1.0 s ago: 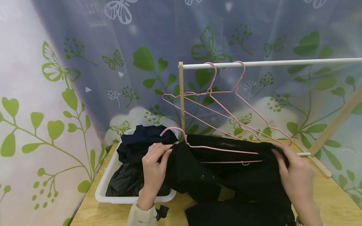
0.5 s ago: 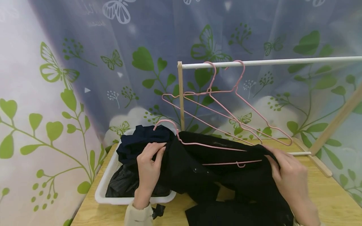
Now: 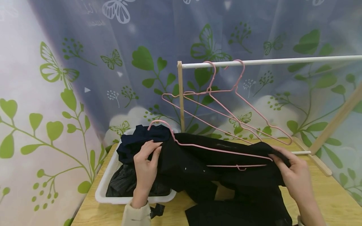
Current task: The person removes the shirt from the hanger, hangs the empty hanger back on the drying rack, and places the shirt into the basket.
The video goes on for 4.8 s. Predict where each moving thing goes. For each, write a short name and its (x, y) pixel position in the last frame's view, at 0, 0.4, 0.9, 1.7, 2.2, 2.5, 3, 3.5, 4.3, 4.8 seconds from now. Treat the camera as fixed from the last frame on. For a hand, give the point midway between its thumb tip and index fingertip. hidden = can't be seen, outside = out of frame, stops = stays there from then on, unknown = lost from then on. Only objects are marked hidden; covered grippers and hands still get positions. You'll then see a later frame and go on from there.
black shirt: (231, 178) (230, 177) (226, 177) (218, 182) (223, 189) (223, 192) (225, 189) (222, 188) stops
pink wire hanger: (186, 152) (183, 150) (183, 158) (184, 149) (204, 165) (213, 169) (243, 161) (262, 164) (296, 167) (293, 142)
left hand: (164, 142) (162, 142) (164, 144) (163, 141) (183, 149) (190, 153) (180, 150) (167, 146) stops
right hand: (264, 148) (258, 150) (252, 146) (254, 149) (233, 163) (234, 165) (267, 155) (286, 158) (325, 174) unknown

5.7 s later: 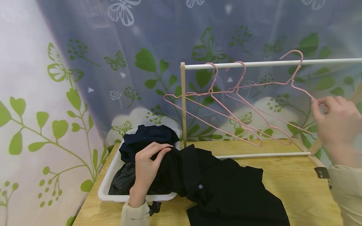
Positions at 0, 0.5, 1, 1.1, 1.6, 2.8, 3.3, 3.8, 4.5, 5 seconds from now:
black shirt: (223, 187) (224, 186) (230, 190) (231, 192) (228, 193) (226, 190) (223, 189) (221, 192) (224, 176) (192, 149)
pink wire hanger: (288, 102) (285, 107) stops
left hand: (172, 146) (172, 143) (207, 148) (216, 157) (218, 184) (216, 183) (210, 188) (208, 184) (210, 161) (183, 133)
right hand: (312, 103) (305, 108) (314, 112) (316, 114) (266, 155) (235, 196) (225, 186) (222, 181) (224, 158) (197, 135)

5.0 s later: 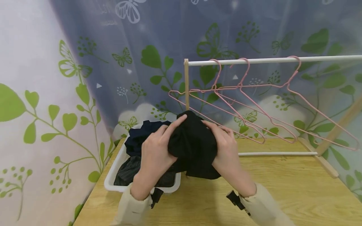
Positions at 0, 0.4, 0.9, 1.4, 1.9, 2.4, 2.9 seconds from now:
black shirt: (194, 144) (157, 136) (149, 158) (149, 162) stops
left hand: (185, 129) (152, 120) (144, 150) (145, 163) (147, 165) (143, 163) unknown
right hand: (199, 131) (167, 125) (153, 161) (159, 172) (159, 173) (164, 171) unknown

